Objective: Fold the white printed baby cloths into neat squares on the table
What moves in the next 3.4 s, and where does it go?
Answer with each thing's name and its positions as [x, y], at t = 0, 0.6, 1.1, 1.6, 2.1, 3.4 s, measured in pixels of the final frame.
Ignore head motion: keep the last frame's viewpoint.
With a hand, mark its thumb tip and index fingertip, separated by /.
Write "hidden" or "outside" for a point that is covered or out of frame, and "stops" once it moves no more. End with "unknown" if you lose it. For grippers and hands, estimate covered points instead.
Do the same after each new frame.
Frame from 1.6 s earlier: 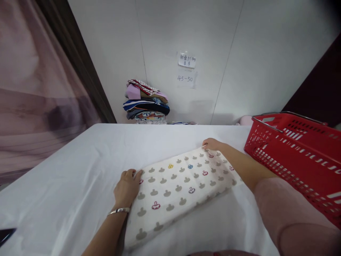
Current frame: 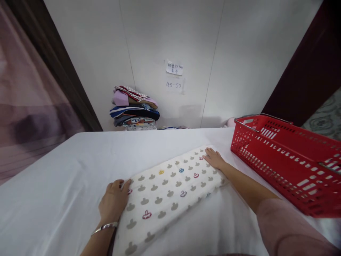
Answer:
white printed baby cloth: [170, 192] [170, 193] [170, 192] [171, 191] [177, 185] [191, 186]
left hand: [128, 180]/[124, 183] [128, 180]/[124, 183] [129, 179]/[125, 183] [129, 179]/[125, 182] [152, 209]/[147, 195] [128, 202]/[119, 197]
right hand: [204, 157]/[204, 151] [207, 147]/[208, 149] [207, 146]/[208, 147] [195, 175]/[193, 165] [211, 176]/[209, 168] [168, 204]/[165, 185]

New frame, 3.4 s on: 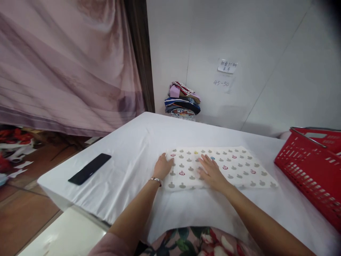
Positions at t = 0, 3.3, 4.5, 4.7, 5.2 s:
white printed baby cloth: [218, 168] [225, 167] [218, 168] [205, 158] [200, 161]
left hand: [172, 159]/[166, 154] [234, 173]/[226, 163] [202, 151]/[196, 145] [198, 136]/[195, 129] [185, 151]/[177, 151]
right hand: [199, 170]/[198, 159] [257, 164]/[254, 164] [238, 167]/[235, 165] [220, 179]/[216, 174] [221, 154]/[221, 152]

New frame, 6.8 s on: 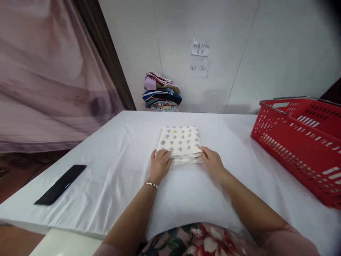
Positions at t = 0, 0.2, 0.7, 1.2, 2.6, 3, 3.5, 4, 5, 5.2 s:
left hand: [172, 159]/[173, 153] [186, 158]/[187, 150] [182, 150]/[184, 148] [182, 149]/[184, 147] [188, 158]/[194, 152] [166, 157]/[171, 151] [161, 158]/[163, 156] [168, 159]/[170, 153] [173, 158]/[174, 159] [174, 158]/[173, 163]
right hand: [203, 153]/[198, 150] [200, 151]/[197, 147] [194, 160]/[189, 153] [188, 162]/[182, 153] [200, 152]/[200, 143] [200, 154]/[197, 148] [201, 155]/[197, 150] [202, 155]/[197, 152] [200, 157]/[195, 157] [200, 157]/[196, 160]

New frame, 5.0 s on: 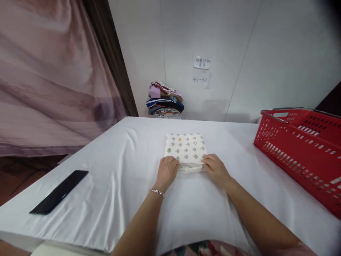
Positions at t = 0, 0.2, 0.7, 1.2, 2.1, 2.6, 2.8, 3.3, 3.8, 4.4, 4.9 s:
white printed baby cloth: [185, 151] [185, 152] [186, 152] [194, 158] [196, 154] [191, 156] [192, 156] [181, 160] [184, 155] [184, 158] [184, 159]
left hand: [179, 164]/[179, 166] [180, 164]/[179, 169] [169, 160]/[166, 159] [190, 169]/[188, 175] [168, 148]/[171, 144] [167, 146]/[164, 141] [179, 155]/[171, 147] [167, 148]/[164, 143] [169, 173]/[179, 167] [182, 179]/[184, 179] [202, 183]/[204, 178]
right hand: [206, 164]/[201, 163] [206, 164]/[202, 167] [202, 157]/[205, 147] [212, 149]/[210, 143] [193, 182]/[185, 168] [204, 148]/[203, 142] [208, 147]/[208, 146] [213, 160]/[210, 159] [207, 156]/[207, 149] [205, 177]/[199, 168] [212, 170]/[208, 165]

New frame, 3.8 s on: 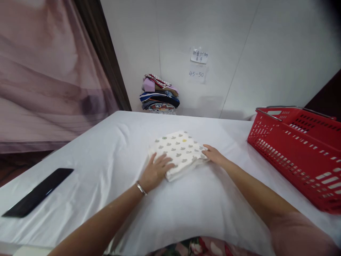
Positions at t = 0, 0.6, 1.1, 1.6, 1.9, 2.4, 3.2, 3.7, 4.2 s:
left hand: [162, 171]/[173, 165] [176, 177]/[178, 177] [196, 180]/[198, 175] [201, 180]/[201, 175] [205, 178]/[207, 180] [205, 176]/[206, 180] [200, 172]/[200, 174] [201, 172]/[201, 172] [199, 172]/[202, 175]
right hand: [201, 153]/[202, 146] [199, 174]/[193, 165] [206, 167]/[202, 162] [206, 165]/[204, 159] [205, 165]/[203, 159] [204, 162]/[201, 160] [204, 166]/[201, 159] [204, 168]/[200, 161] [204, 169]/[200, 161]

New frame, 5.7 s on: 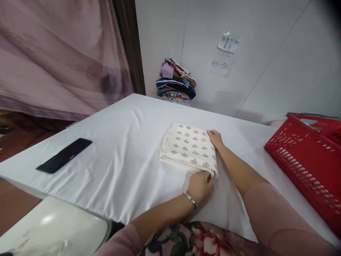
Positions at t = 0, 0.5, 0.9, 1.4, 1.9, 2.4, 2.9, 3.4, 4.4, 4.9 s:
left hand: [212, 179]/[211, 183] [215, 177]/[215, 185] [213, 181]/[214, 183] [186, 174]/[188, 170] [171, 163]/[173, 162] [176, 160]/[176, 163] [177, 162]/[175, 166] [176, 166]/[175, 169] [174, 140]/[169, 141] [174, 140]/[170, 138]
right hand: [207, 131]/[207, 134] [210, 129]/[209, 134] [200, 161]/[194, 155] [188, 167]/[185, 161] [188, 152]/[186, 154] [183, 157]/[179, 156] [180, 161]/[177, 156] [176, 159]/[171, 155] [193, 153]/[191, 147] [193, 152]/[192, 147]

